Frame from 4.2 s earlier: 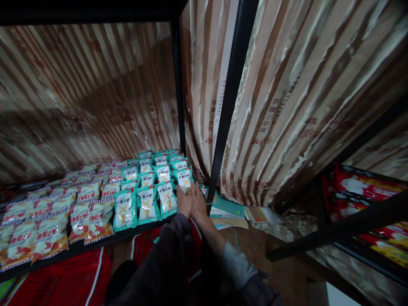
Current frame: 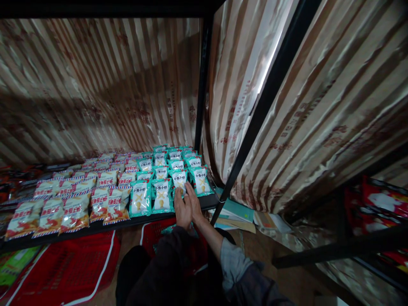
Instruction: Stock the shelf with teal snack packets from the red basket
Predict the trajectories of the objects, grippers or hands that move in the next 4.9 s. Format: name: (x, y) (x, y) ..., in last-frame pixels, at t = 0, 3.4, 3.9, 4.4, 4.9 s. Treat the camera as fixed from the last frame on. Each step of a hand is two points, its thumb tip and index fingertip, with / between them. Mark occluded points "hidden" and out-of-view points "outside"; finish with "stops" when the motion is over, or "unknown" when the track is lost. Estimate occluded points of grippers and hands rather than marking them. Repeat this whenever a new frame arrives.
teal snack packet: hidden (174, 230) (179, 243) (180, 249) (181, 249)
right hand: (186, 196)/(184, 185) (176, 237)/(176, 235) (183, 252)/(180, 244) (188, 235)/(182, 230) (187, 225)/(187, 225)

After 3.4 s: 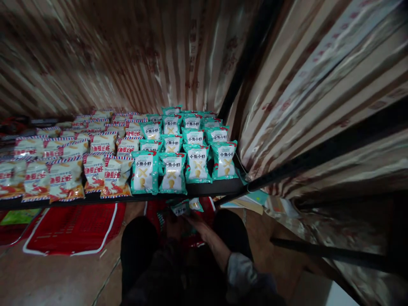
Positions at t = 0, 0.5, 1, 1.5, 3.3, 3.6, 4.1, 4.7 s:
teal snack packet: (182, 207) (192, 232) (197, 250) (198, 251) (205, 224) (190, 219) (188, 211) (191, 242)
right hand: (184, 216)/(183, 212) (198, 247)/(191, 230) (212, 239)/(200, 225) (210, 225)/(206, 220) (223, 197)/(224, 197) (220, 205)/(214, 199) (207, 244)/(207, 227) (209, 253)/(205, 237)

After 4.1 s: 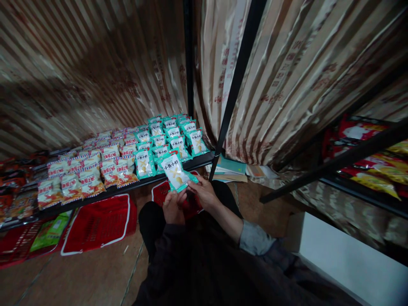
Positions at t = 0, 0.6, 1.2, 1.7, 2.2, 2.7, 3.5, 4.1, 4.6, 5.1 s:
teal snack packet: (175, 172) (178, 183) (182, 184) (187, 175) (182, 174) (178, 177) (190, 183) (193, 191) (179, 183) (173, 182)
left hand: (175, 191)/(176, 189) (164, 165)/(165, 163) (166, 164)/(166, 163) (175, 179)/(176, 175) (175, 178)/(177, 172) (183, 184)/(178, 175) (188, 197)/(183, 183) (188, 206)/(185, 192) (177, 198)/(174, 187) (175, 196)/(170, 185)
right hand: (187, 181)/(189, 178) (190, 186)/(188, 183) (197, 185)/(195, 184) (200, 179)/(200, 178) (193, 191)/(185, 187) (190, 198)/(181, 193) (197, 163)/(198, 167) (192, 171)/(192, 172) (193, 170)/(191, 166) (187, 191)/(185, 183)

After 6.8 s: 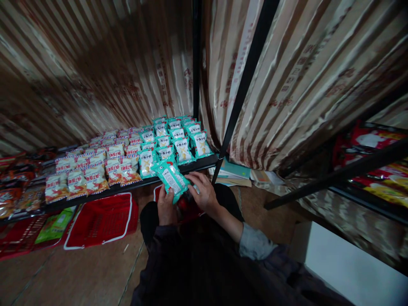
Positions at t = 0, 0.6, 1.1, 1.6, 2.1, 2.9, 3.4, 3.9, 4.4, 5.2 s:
teal snack packet: (171, 178) (177, 176) (187, 177) (191, 183) (192, 180) (195, 162) (189, 155) (188, 156) (187, 156) (202, 149)
left hand: (172, 187)/(170, 180) (182, 191)/(172, 179) (182, 193)/(181, 183) (192, 197)/(187, 192) (189, 194)/(186, 189) (190, 176)/(186, 168) (186, 168)/(182, 160) (189, 171)/(182, 161) (190, 172)/(184, 161) (200, 167)/(198, 154)
right hand: (190, 186)/(185, 176) (187, 191)/(185, 177) (191, 189)/(189, 179) (201, 190)/(196, 185) (201, 190)/(197, 182) (198, 170)/(198, 164) (194, 163)/(196, 154) (194, 163)/(195, 155) (194, 163)/(194, 155) (207, 159)/(210, 148)

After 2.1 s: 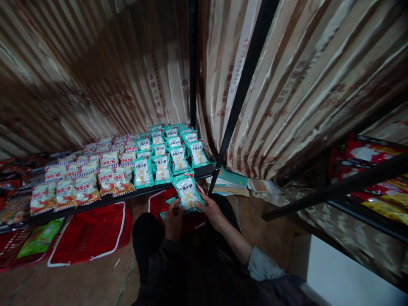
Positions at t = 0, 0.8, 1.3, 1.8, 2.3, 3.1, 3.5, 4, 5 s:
teal snack packet: (187, 191) (190, 172) (184, 164) (183, 165) (183, 166) (198, 158) (199, 157) stops
left hand: (184, 207)/(181, 200) (185, 187)/(182, 178) (182, 178)/(177, 169) (185, 182)/(178, 170) (186, 183)/(180, 170) (196, 177)/(193, 163) (196, 177)/(195, 164) (199, 173)/(197, 165) (197, 171)/(193, 162)
right hand: (196, 203)/(193, 193) (194, 181)/(194, 174) (190, 172)/(192, 164) (190, 173)/(191, 164) (190, 173)/(190, 164) (203, 169)/(207, 158) (204, 170)/(208, 158) (202, 166)/(206, 154) (201, 159)/(207, 148)

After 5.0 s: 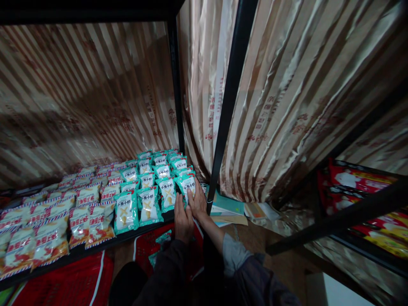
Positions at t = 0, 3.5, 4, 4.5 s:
left hand: (187, 207)/(182, 195) (187, 190)/(180, 185) (190, 192)/(179, 184) unknown
right hand: (190, 191)/(196, 178) (189, 172)/(189, 167) (185, 183)/(189, 170) (188, 210)/(188, 194)

